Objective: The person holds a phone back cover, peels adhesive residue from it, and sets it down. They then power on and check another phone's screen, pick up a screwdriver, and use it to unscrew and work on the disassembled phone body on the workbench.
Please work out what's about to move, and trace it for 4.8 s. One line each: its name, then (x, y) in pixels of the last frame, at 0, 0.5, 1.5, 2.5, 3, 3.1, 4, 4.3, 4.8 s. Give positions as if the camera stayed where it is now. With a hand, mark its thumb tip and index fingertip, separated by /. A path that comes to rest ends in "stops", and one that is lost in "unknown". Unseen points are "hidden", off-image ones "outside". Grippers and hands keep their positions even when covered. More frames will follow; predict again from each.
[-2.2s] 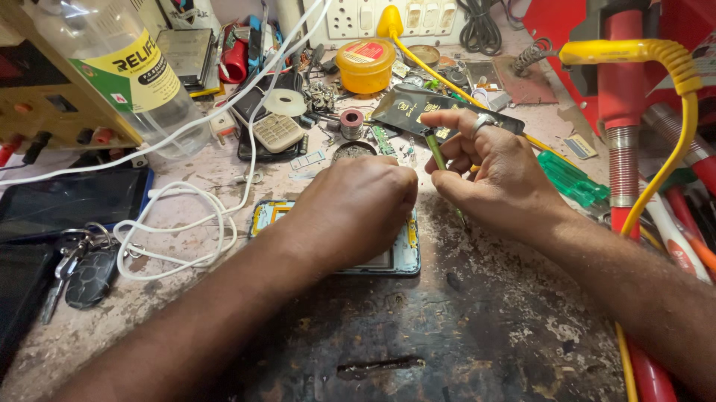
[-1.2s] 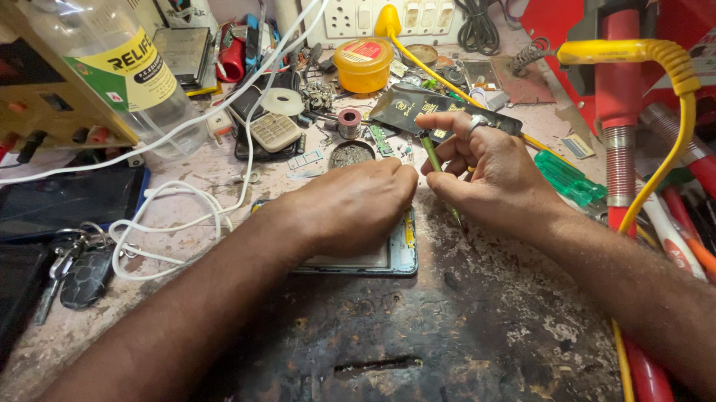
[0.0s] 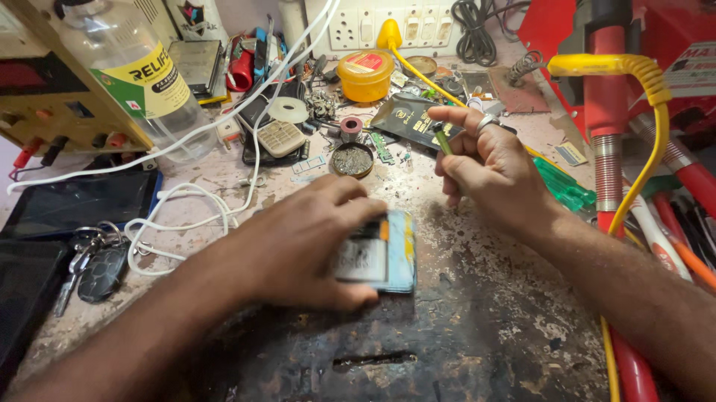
disassembled light-blue phone body: (339, 250) (417, 263) (349, 255) (352, 247) (354, 250) (354, 249) (359, 249) (368, 249) (373, 254)
green precision screwdriver: (449, 154) (428, 191) (473, 149) (449, 192) (447, 204) (453, 206) (451, 189) (418, 178) (420, 186)
left hand: (363, 293)/(379, 205) (455, 319)/(490, 284) (356, 223)/(376, 190) (388, 311)/(376, 189) (388, 311)/(374, 197) (386, 313)/(375, 200) (383, 312)/(381, 195) (392, 313)/(383, 170) (392, 317)/(382, 183)
right hand: (442, 162)/(426, 119) (434, 205)/(397, 183) (473, 137)/(460, 113) (456, 202)/(486, 143) (452, 234)/(476, 170) (437, 250)/(465, 171) (447, 214)/(469, 134) (422, 205)/(437, 127) (419, 216)/(439, 139)

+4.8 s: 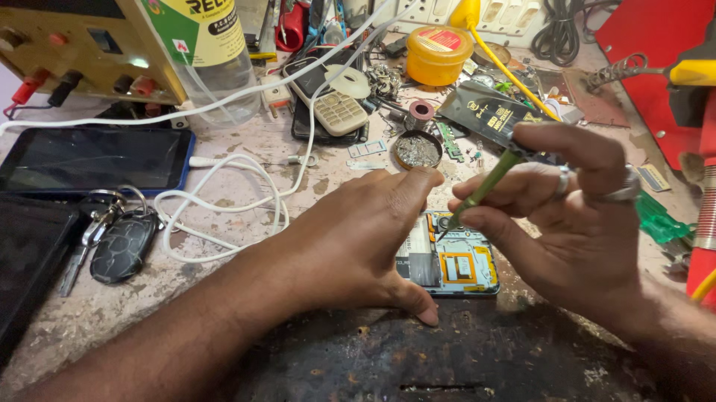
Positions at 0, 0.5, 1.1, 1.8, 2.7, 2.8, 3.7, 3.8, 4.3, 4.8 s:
green precision screwdriver: (482, 190) (478, 198) (475, 206) (480, 182) (474, 196) (471, 191) (480, 196) (475, 194) (472, 194) (506, 151)
left hand: (430, 327)/(431, 179) (433, 328)/(429, 208) (434, 272)/(426, 203) (482, 215)/(496, 192) (427, 249)/(425, 218) (427, 255)/(429, 218) (427, 272)/(432, 240) (427, 271)/(431, 240) (426, 269)/(426, 243) (431, 303)/(420, 200)
right hand: (472, 222)/(520, 141) (450, 237)/(517, 144) (460, 240)/(499, 174) (471, 212)/(511, 158) (459, 221)/(499, 152) (467, 211)/(502, 139) (462, 231)/(511, 144) (466, 225)/(506, 143) (470, 231)/(510, 146) (490, 173)/(556, 97)

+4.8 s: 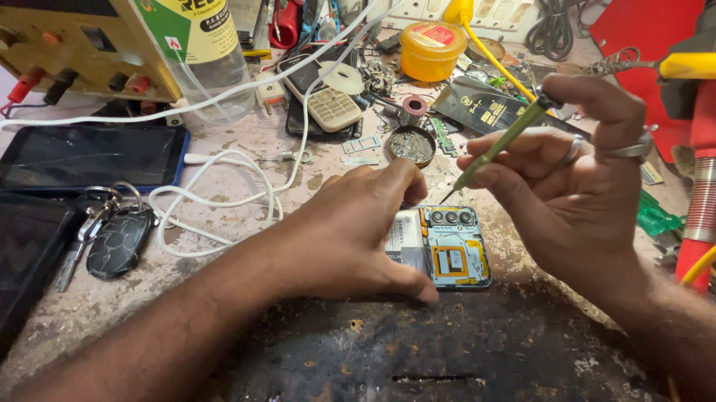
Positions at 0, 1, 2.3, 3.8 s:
green precision screwdriver: (499, 145) (506, 152) (495, 163) (502, 157)
left hand: (426, 298)/(416, 196) (418, 310)/(423, 189) (414, 309)/(419, 193) (410, 311)/(426, 224)
right hand: (484, 168)/(548, 91) (491, 178)/(542, 102) (485, 197)/(526, 123) (489, 181)/(535, 110)

